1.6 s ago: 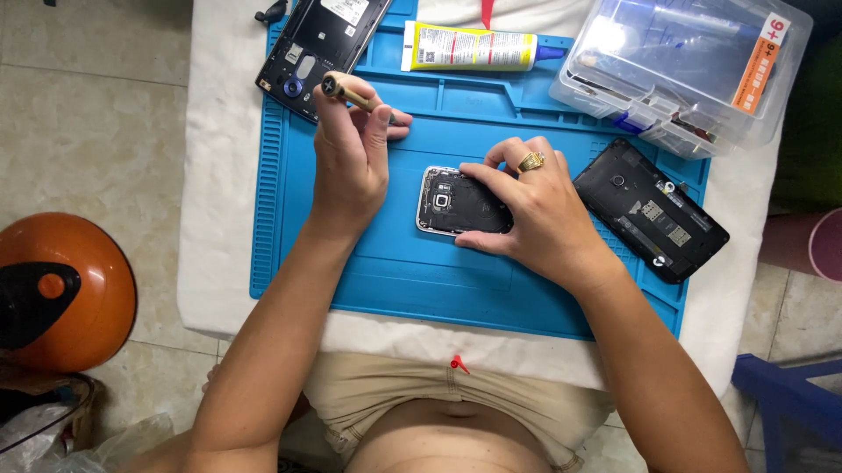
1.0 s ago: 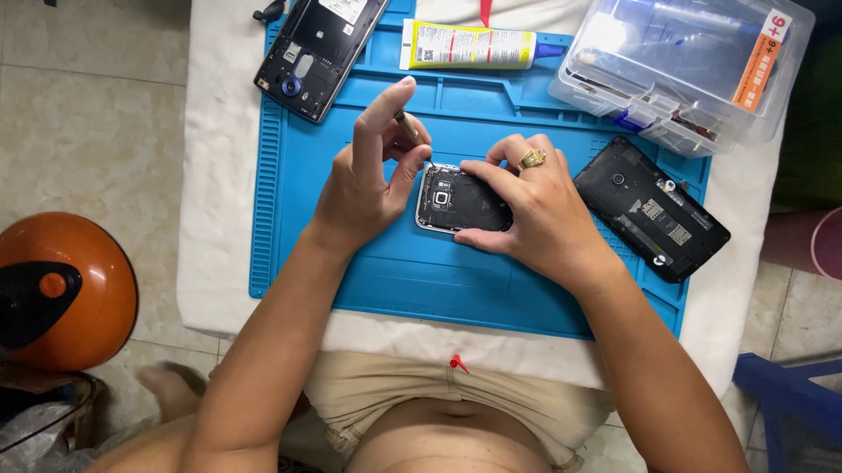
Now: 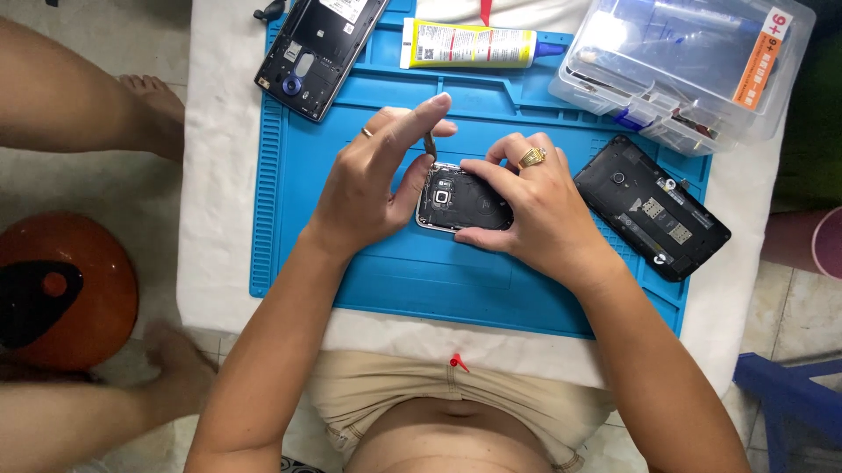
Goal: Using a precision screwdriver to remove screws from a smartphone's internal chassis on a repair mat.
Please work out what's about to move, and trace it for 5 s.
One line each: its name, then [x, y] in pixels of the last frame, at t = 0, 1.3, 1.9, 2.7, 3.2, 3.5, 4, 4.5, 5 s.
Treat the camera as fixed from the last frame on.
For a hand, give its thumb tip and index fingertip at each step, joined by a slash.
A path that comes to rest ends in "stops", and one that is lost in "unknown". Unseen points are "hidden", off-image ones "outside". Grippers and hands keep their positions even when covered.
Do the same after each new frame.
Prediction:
gold precision screwdriver: [429, 141] [421, 137] [409, 142] [448, 170] [448, 170] [446, 169] [449, 172] [448, 168] [422, 146]
left hand: [427, 154]/[440, 105] [432, 156]/[423, 96] [433, 167]/[402, 101] [449, 183]/[470, 148] [463, 186]/[464, 137] [462, 188]/[463, 139] [461, 186]/[467, 143] [457, 180]/[460, 136] [443, 167]/[396, 92]
right hand: [456, 240]/[464, 164] [452, 235]/[446, 164] [451, 223]/[459, 152] [452, 225]/[468, 165] [451, 225]/[465, 152] stops

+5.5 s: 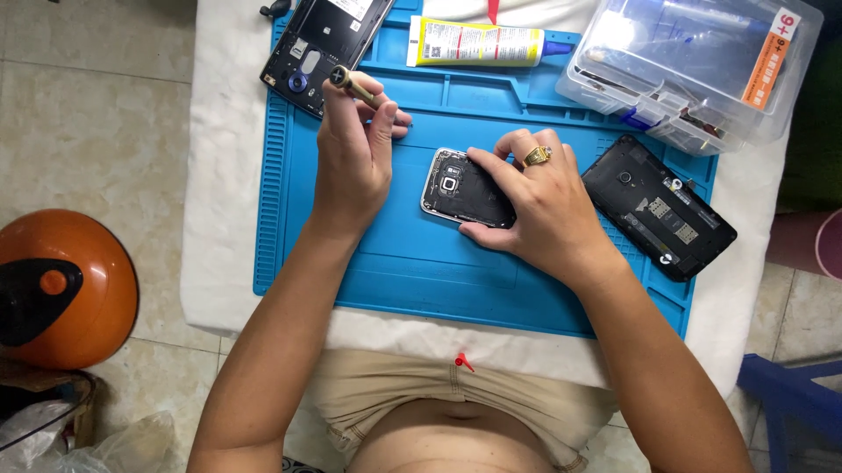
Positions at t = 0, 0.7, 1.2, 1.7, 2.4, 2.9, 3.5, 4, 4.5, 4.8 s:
gold precision screwdriver: [364, 95] [424, 146] [442, 178] [431, 164] [435, 171] [434, 176] [430, 170] [366, 129] [382, 146] [413, 170]
left hand: [391, 104]/[381, 96] [442, 169]/[429, 108] [437, 184]/[461, 154] [433, 180]/[437, 137] [433, 179]/[446, 139] [433, 182]/[452, 146] [436, 178]/[438, 133] [385, 125]/[382, 122] [407, 158]/[377, 102] [426, 184]/[419, 126]

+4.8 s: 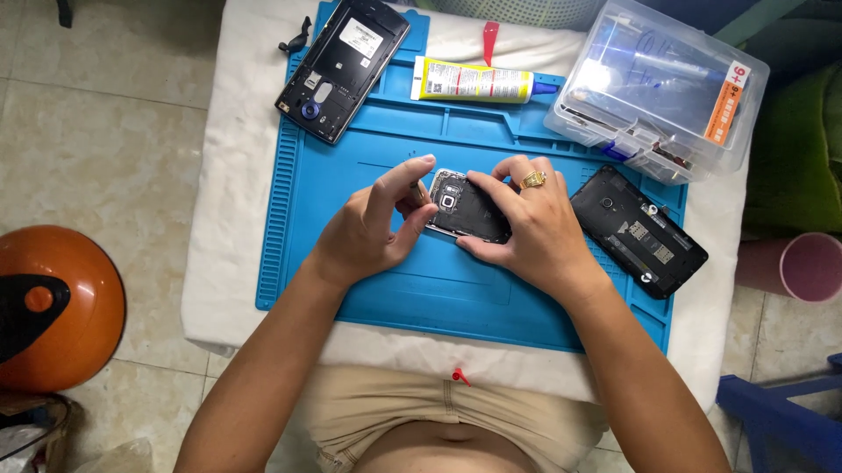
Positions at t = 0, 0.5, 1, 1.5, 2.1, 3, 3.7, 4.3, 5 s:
gold precision screwdriver: [418, 192] [424, 196] [431, 200] [436, 202] [436, 201] [432, 203] [415, 189] [370, 157] [409, 166]
left hand: [430, 205]/[426, 152] [427, 208]/[432, 159] [433, 210]/[445, 164] [439, 216]/[457, 171] [435, 210]/[455, 173] [436, 214]/[449, 171] [427, 202]/[408, 143] [400, 158]/[387, 145] [420, 175]/[397, 123]
right hand: [463, 236]/[471, 178] [463, 235]/[471, 177] [464, 237]/[471, 177] [465, 240]/[470, 178] [464, 239]/[471, 180] [464, 236]/[470, 178] [467, 239]/[470, 177] [464, 250]/[458, 194] [465, 257]/[448, 191]

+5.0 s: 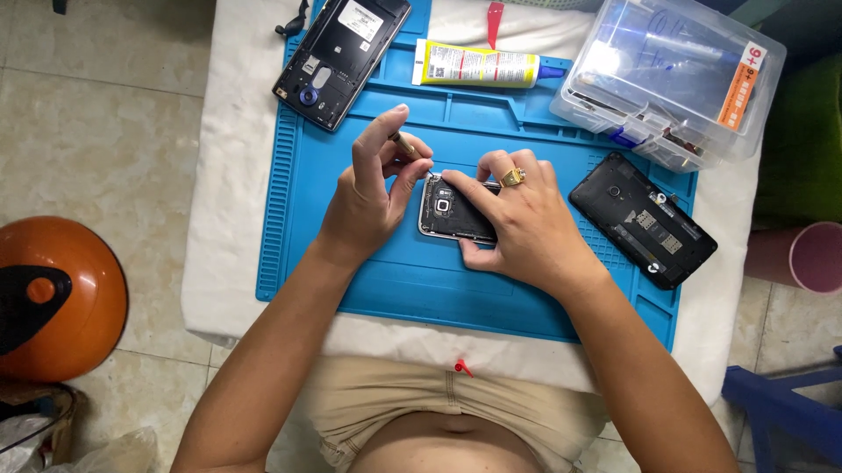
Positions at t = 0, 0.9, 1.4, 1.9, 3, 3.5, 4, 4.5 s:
gold precision screwdriver: [409, 151] [417, 156] [429, 165] [431, 164] [430, 155] [433, 155] [427, 160] [398, 146]
left hand: [421, 161]/[397, 106] [423, 163]/[416, 118] [436, 172]/[440, 134] [439, 171]/[447, 134] [433, 164]/[448, 119] [436, 167]/[451, 119] [434, 175]/[441, 123] [415, 163]/[387, 101]
right hand: [467, 245]/[450, 178] [466, 245]/[452, 179] [467, 244]/[451, 178] [466, 244]/[450, 178] [464, 244]/[450, 179] [474, 248]/[460, 173] [474, 243]/[469, 193] [490, 250]/[490, 171]

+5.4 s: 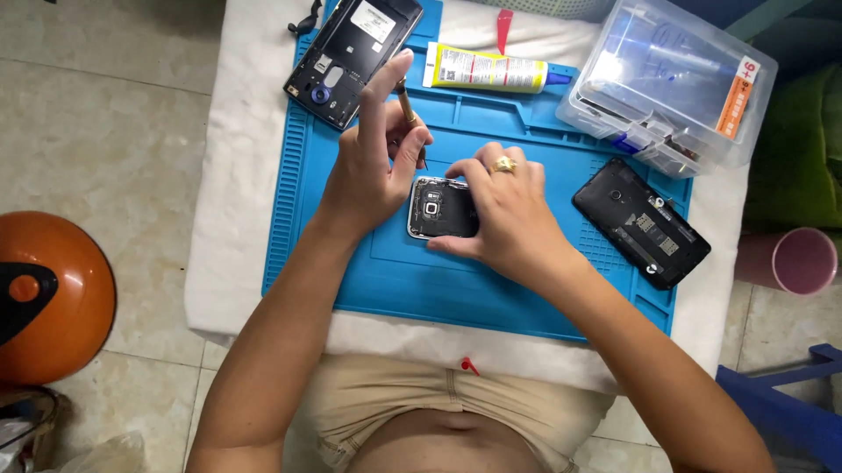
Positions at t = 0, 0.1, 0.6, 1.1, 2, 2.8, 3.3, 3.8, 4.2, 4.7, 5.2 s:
gold precision screwdriver: [410, 118] [407, 119] [403, 114] [408, 121] [409, 122] [413, 129] [433, 148] [429, 171] [428, 164] stops
left hand: [428, 132]/[405, 64] [424, 130]/[402, 63] [413, 125]/[399, 53] [417, 132]/[406, 61] [423, 135]/[403, 64] [430, 140]/[409, 73] [434, 163]/[445, 112] [431, 178]/[440, 141] [430, 171]/[431, 130] [427, 174]/[427, 133] [430, 175]/[424, 128]
right hand: [429, 251]/[450, 179] [422, 247]/[443, 178] [430, 246]/[439, 183] [441, 247]/[456, 184] [469, 179]/[462, 186] [453, 166]/[454, 178] stops

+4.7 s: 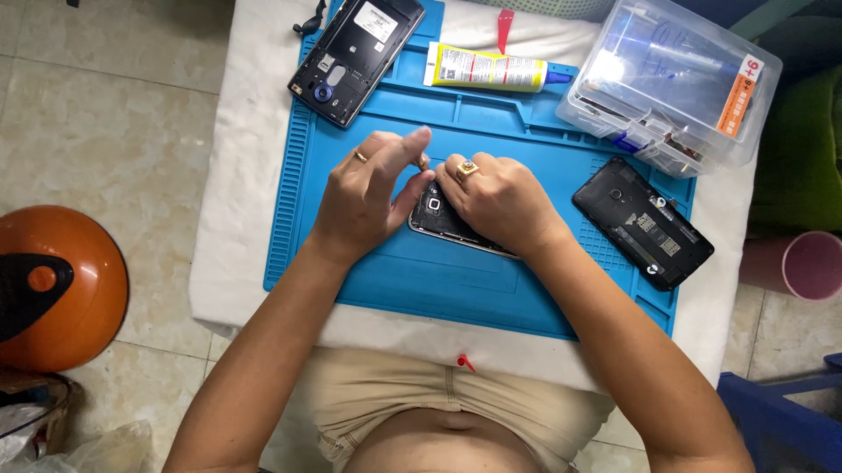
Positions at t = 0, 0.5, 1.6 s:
left hand: [425, 169]/[425, 127] [429, 170]/[422, 123] [430, 173]/[432, 145]
right hand: [452, 169]/[461, 185] [452, 168]/[459, 183] [429, 179]/[435, 172]

